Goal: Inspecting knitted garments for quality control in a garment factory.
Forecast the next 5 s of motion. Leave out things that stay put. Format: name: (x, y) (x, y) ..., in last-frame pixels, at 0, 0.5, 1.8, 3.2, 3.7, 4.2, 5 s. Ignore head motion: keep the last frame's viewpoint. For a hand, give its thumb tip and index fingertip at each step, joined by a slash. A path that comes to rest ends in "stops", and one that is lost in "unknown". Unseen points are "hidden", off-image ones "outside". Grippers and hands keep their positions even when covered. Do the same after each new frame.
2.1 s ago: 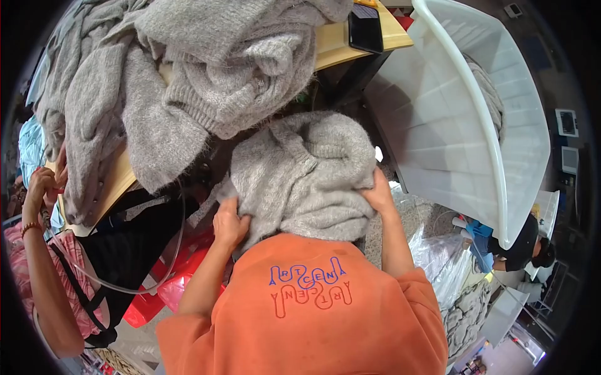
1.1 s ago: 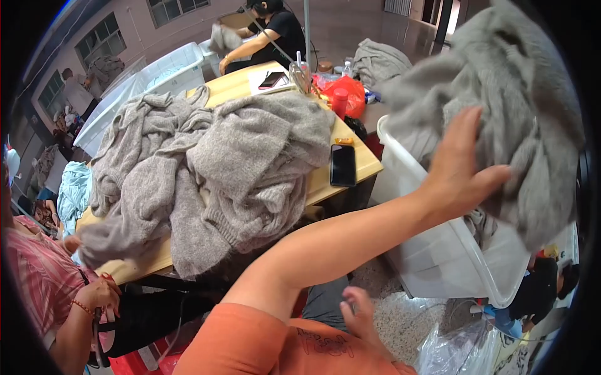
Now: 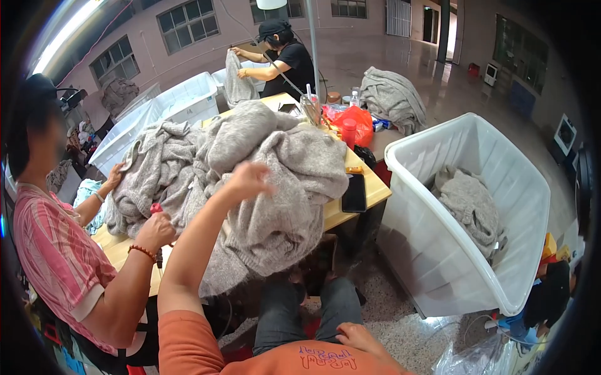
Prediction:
grey knitted cardigan: (239, 134) (238, 134) (297, 325) (311, 267) (266, 293) (240, 358) (346, 328)
left hand: (271, 189)/(267, 173) (230, 157)/(208, 143) (151, 43)/(159, 17) (370, 369)/(365, 361) (207, 295)/(231, 294) unknown
right hand: (338, 337)/(339, 329) (342, 324)/(346, 322) (346, 316)/(344, 311) (434, 345)/(430, 341) (349, 359)/(339, 344) (298, 313)/(288, 293) (327, 349)/(327, 335)

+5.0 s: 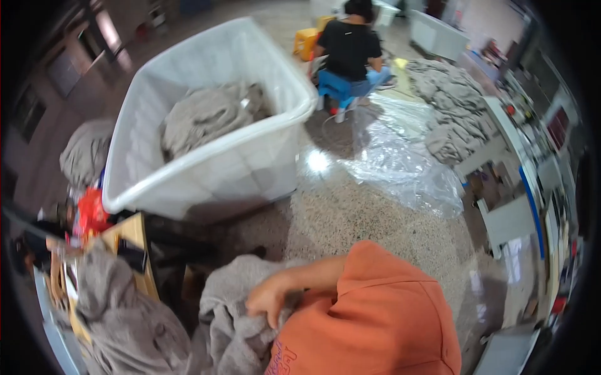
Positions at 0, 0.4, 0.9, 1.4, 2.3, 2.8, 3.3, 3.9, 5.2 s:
grey knitted cardigan: (239, 314) (229, 363) (239, 340) (245, 338) (247, 324) (241, 333) (221, 338) stops
right hand: (274, 324)/(261, 318) (235, 276)/(227, 276) (295, 284)/(291, 286) (234, 289)/(221, 284) (238, 274)/(235, 267) (235, 282)/(225, 279) (243, 330)/(226, 333) (245, 333)/(235, 337) (242, 334)/(236, 336)

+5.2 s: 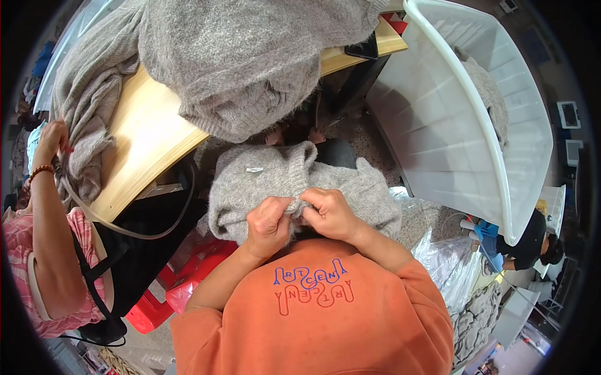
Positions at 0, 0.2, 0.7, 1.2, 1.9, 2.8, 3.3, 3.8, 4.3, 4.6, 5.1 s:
left hand: (283, 211)/(292, 200) (278, 208)/(286, 198) (290, 201)/(291, 195) (287, 209)/(289, 208) (260, 199)/(258, 197) (283, 203)/(283, 197) (292, 203)/(295, 202) (288, 204)/(291, 205) (288, 214)/(287, 207) (280, 214)/(283, 207) (280, 207)/(284, 204)
right hand: (307, 209)/(302, 202) (300, 211)/(304, 208) (317, 186)/(315, 180) (301, 213)/(298, 203) (340, 195)/(333, 187) (336, 184)/(328, 178) (304, 217)/(297, 208) (302, 218)/(299, 212) (307, 213)/(294, 209) (303, 212)/(292, 203) (303, 211)/(297, 203)

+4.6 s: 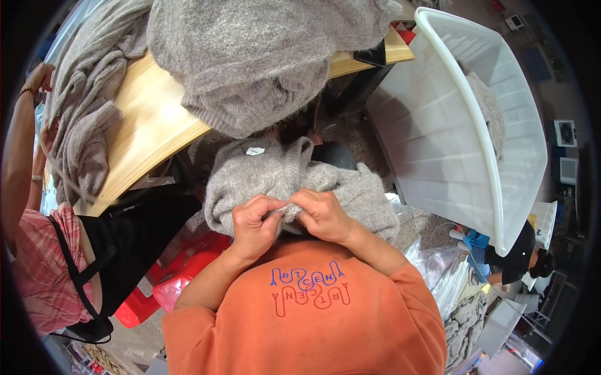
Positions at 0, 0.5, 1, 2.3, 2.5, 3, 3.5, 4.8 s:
grey knitted cardigan: (296, 185) (295, 184) (295, 185) (297, 187) (298, 186) (298, 187) (298, 187) (278, 185)
left hand: (279, 213)/(282, 206) (280, 207)/(285, 203) (278, 208)/(282, 206) (288, 212)/(288, 211) (285, 212)/(283, 207) (278, 198)/(281, 199) (288, 211)/(285, 216) (292, 205)/(291, 206)
right hand: (302, 212)/(292, 203) (302, 211)/(297, 203) (300, 213)/(297, 205) (304, 208)/(297, 200) (309, 214)/(303, 205) (307, 215)/(304, 207) (301, 210)/(301, 209) (301, 206)/(300, 201)

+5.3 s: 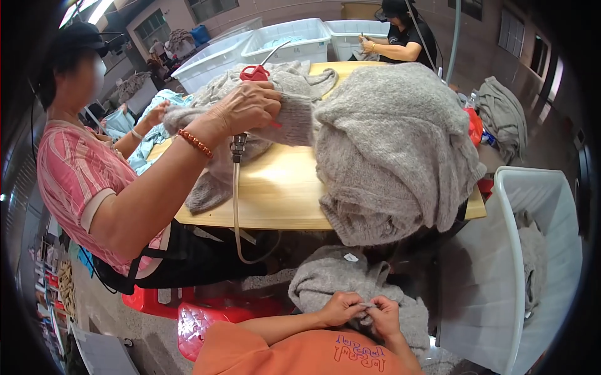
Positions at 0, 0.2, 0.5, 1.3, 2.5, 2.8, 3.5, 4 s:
grey knitted cardigan: (352, 286) (352, 286) (354, 290) (350, 286) (352, 293) (357, 291) (367, 293) (370, 292)
left hand: (364, 309)/(364, 305) (367, 304)/(366, 306) (359, 284)/(356, 290) (376, 301)/(372, 308) (366, 310)/(368, 306) (357, 304)/(357, 302) (349, 297)/(352, 292) (352, 303)/(353, 300)
right hand: (368, 310)/(368, 307) (365, 312)/(368, 305) (379, 321)/(381, 308) (372, 315)/(371, 312) (374, 312)/(371, 307) (367, 311)/(365, 304) (379, 309)/(381, 295) (360, 305)/(358, 305)

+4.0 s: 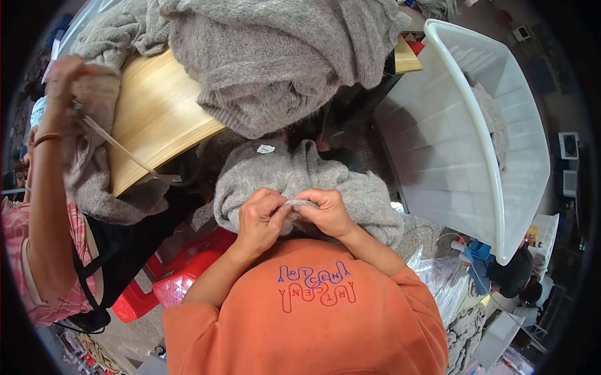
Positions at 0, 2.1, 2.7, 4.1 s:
left hand: (287, 207)/(286, 203) (290, 207)/(293, 203) (289, 204)/(288, 204) (248, 230)/(245, 214)
right hand: (297, 206)/(296, 206) (309, 210)/(298, 200) (306, 211)/(304, 205) (321, 229)/(317, 227)

